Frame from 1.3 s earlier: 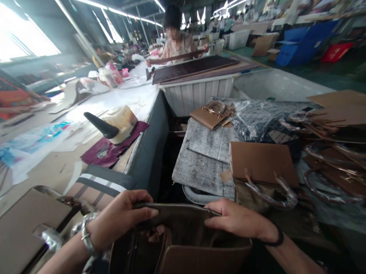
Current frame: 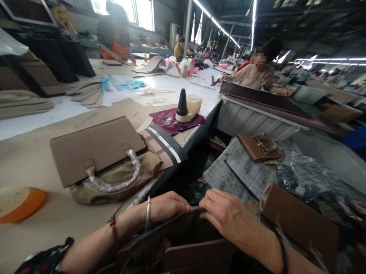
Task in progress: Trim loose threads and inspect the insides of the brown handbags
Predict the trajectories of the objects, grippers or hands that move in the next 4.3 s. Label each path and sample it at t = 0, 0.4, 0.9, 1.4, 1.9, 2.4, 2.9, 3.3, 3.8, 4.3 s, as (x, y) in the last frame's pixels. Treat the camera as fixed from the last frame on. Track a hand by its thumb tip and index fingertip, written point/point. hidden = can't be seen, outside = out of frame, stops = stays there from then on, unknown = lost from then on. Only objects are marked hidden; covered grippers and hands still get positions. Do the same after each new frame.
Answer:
brown handbag with olive lining: (180, 247) (179, 252) (184, 257) (188, 263) (193, 265) (198, 268) (205, 271) (198, 273) outside outside
left hand: (190, 214)/(190, 224) (189, 220)/(184, 227) (194, 224)/(188, 236) (196, 226)/(191, 241) (199, 227)/(199, 243) (203, 228)/(202, 243) (204, 230)/(195, 243) (202, 233)/(193, 243) (201, 236)/(191, 247) (201, 237)/(192, 250)
right hand: (202, 216)/(201, 217) (205, 219)/(202, 224) (206, 225)/(207, 227) (211, 231)/(208, 235) (215, 237)/(212, 242) (219, 242)/(216, 246) (218, 239)/(217, 238) (211, 234)/(209, 238) (213, 240)/(209, 243) (215, 248)/(213, 253)

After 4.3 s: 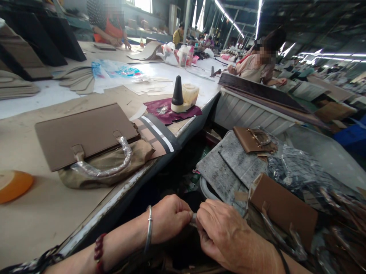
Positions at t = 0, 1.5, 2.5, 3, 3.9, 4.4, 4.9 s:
brown handbag with olive lining: (183, 257) (191, 244) (185, 231) (183, 230) (186, 226) (186, 220) (181, 218)
left hand: (188, 219)/(178, 229) (186, 213)/(191, 211) (182, 212)/(190, 212) (181, 205)/(181, 212) (184, 195)/(182, 203) (184, 194)/(183, 200) (176, 202)/(171, 202)
right hand: (200, 228)/(198, 232) (198, 215)/(197, 217) (193, 205)/(195, 212) (187, 201)/(190, 207) (188, 195)/(192, 203) (193, 198)/(190, 199) (198, 195)/(199, 198)

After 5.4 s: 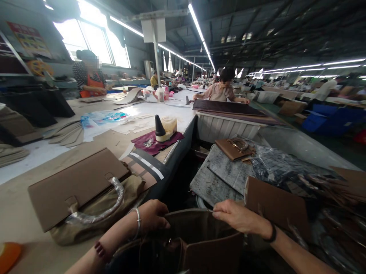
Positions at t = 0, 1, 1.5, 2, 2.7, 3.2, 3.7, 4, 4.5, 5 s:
brown handbag with olive lining: (186, 245) (198, 216) (206, 210) (201, 201) (201, 190) (197, 192) (193, 196) stops
left hand: (165, 229)/(167, 227) (208, 193)/(208, 189) unknown
right hand: (210, 217)/(219, 226) (221, 234)/(208, 227) (219, 214)/(211, 213) (220, 216)/(217, 212) (220, 202)/(216, 199) (204, 222)/(204, 208) (219, 216)/(217, 215) (213, 211)/(216, 214) (217, 212)/(215, 214) (217, 214)/(216, 215)

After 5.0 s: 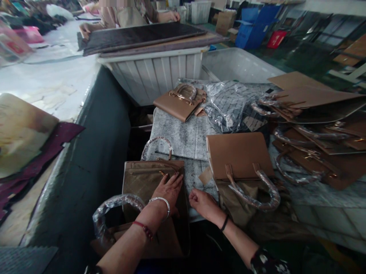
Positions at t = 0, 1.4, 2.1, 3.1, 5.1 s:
brown handbag with olive lining: (150, 207) (147, 235) outside outside hidden
left hand: (175, 220)/(181, 185) (158, 217)/(168, 200) outside outside unknown
right hand: (189, 203)/(187, 204) (165, 237)/(167, 232) outside outside unknown

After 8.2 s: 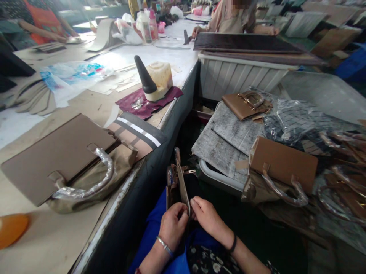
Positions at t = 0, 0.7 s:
brown handbag with olive lining: (179, 199) (188, 199)
left hand: (182, 215)/(185, 219) (193, 246)/(199, 223)
right hand: (189, 203)/(190, 214) (194, 209)/(199, 221)

